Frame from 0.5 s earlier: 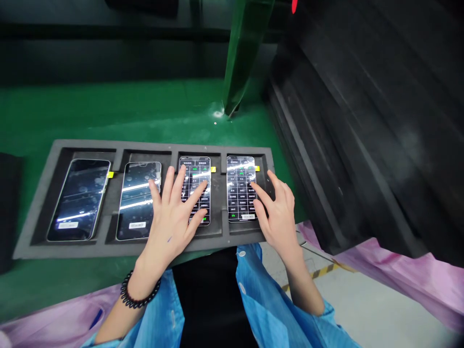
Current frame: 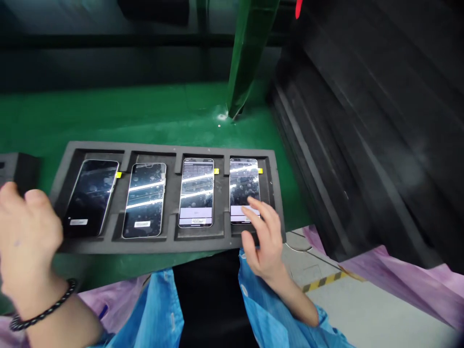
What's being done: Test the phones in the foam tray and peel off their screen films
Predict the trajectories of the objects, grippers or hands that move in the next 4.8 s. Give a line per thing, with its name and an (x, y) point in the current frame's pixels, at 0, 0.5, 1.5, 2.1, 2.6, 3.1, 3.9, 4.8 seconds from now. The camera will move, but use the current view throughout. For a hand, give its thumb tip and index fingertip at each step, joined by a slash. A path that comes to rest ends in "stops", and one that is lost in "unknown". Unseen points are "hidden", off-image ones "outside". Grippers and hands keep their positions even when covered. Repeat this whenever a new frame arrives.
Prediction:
gray foam tray with four phones: (168, 197) (185, 202) (185, 206) stops
right hand: (248, 228)/(243, 206) (248, 214)/(239, 195) (210, 208)/(189, 204) (193, 212)/(182, 198) (186, 228)/(180, 224) (167, 203)/(163, 186) (170, 203)/(167, 187) (163, 202)/(161, 182)

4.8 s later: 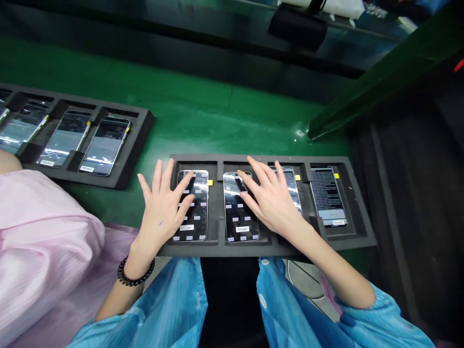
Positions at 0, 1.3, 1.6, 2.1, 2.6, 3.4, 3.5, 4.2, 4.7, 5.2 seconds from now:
left hand: (189, 193)/(192, 172) (183, 211)/(194, 188) (190, 205)/(199, 184) (184, 204)/(198, 181) (173, 225)/(188, 202) (188, 231)/(199, 201) (178, 239)/(192, 205) (216, 245)/(228, 207) (163, 277)/(192, 236) (183, 263)/(199, 220)
right hand: (240, 192)/(238, 174) (238, 210)/(232, 193) (248, 207)/(243, 192) (252, 217)/(247, 207) (247, 225)/(240, 215) (242, 234)/(235, 222) (242, 234)/(234, 222) (253, 241)/(246, 233) (246, 250)/(239, 244) (243, 248)/(235, 242)

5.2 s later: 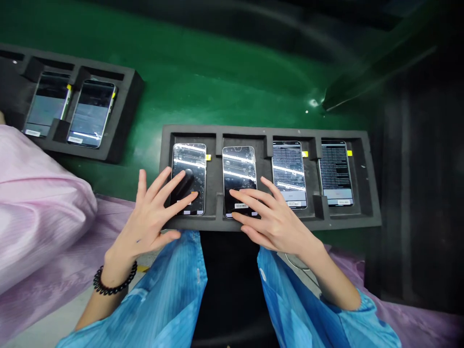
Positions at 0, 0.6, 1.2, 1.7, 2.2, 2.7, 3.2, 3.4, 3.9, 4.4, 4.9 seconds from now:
left hand: (180, 234)/(197, 194) (160, 225)/(178, 200) (198, 210)/(195, 161) (199, 206)/(192, 157) (183, 176)/(179, 141) (193, 165)/(203, 147) (195, 149)/(197, 148) (198, 151)/(200, 150) (202, 165)/(213, 152) (197, 162)/(208, 155) (184, 164)/(197, 155)
right hand: (243, 223)/(234, 217) (263, 218)/(248, 212) (255, 205)/(244, 172) (256, 201)/(246, 172) (257, 182)/(250, 166) (233, 164)/(226, 151) (239, 153)/(233, 140) (242, 156)/(235, 140) (238, 163)/(231, 152) (240, 164)/(234, 155) (251, 165)/(245, 156)

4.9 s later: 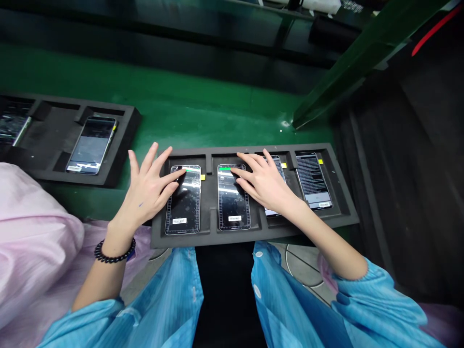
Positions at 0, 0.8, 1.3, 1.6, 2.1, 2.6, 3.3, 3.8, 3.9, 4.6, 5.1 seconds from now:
left hand: (178, 182)/(189, 173) (166, 184)/(176, 173) (169, 195)/(174, 182) (166, 204)/(174, 190) (161, 221)/(177, 203) (158, 244)/(174, 229) (177, 173)/(183, 160) (183, 164)/(180, 174) (184, 165)/(180, 174) (144, 210)/(162, 196) (155, 244)/(169, 215)
right hand: (237, 178)/(232, 171) (248, 177)/(244, 170) (246, 183)/(243, 177) (246, 190)/(244, 183) (248, 206)/(246, 203) (249, 226)/(246, 224) (240, 171)/(233, 170) (236, 162)/(232, 171) (236, 161)/(233, 172) (244, 201)/(236, 196) (246, 219)/(239, 213)

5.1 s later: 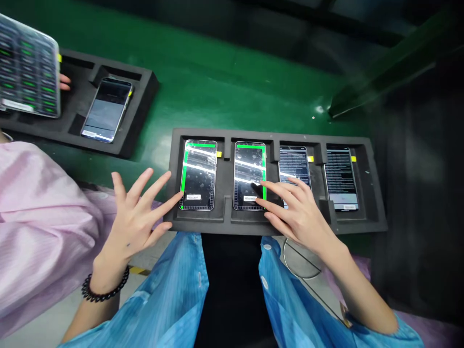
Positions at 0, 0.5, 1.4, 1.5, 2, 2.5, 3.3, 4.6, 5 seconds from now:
left hand: (170, 223)/(185, 196) (170, 238)/(183, 207) (181, 239)/(191, 205) (176, 242)/(190, 208) (175, 237)/(188, 206) (188, 239)/(201, 206) (197, 242)/(214, 205) (181, 194)/(196, 166) (212, 159)/(215, 145)
right hand: (266, 211)/(258, 203) (272, 209)/(264, 203) (274, 208)/(267, 204) (274, 208)/(267, 204) (274, 210)/(267, 206) (275, 212)/(267, 207) (275, 214)/(267, 209) (250, 188)/(243, 178) (242, 156)/(238, 147)

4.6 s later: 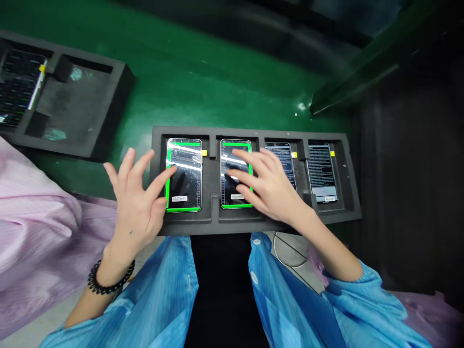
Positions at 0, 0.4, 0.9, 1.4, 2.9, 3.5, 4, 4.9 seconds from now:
left hand: (163, 197)/(178, 166) (196, 158)/(200, 143) (203, 166)/(204, 151) (206, 161)/(207, 144) (208, 212)/(203, 182) (199, 228)/(202, 204) (203, 221)/(203, 198) (123, 142)/(143, 130)
right hand: (236, 186)/(229, 176) (228, 154)/(223, 145) (225, 158)/(222, 152) (224, 155)/(222, 145) (223, 199)/(222, 188) (223, 219)/(223, 212) (231, 206)/(227, 197) (179, 224)/(173, 211)

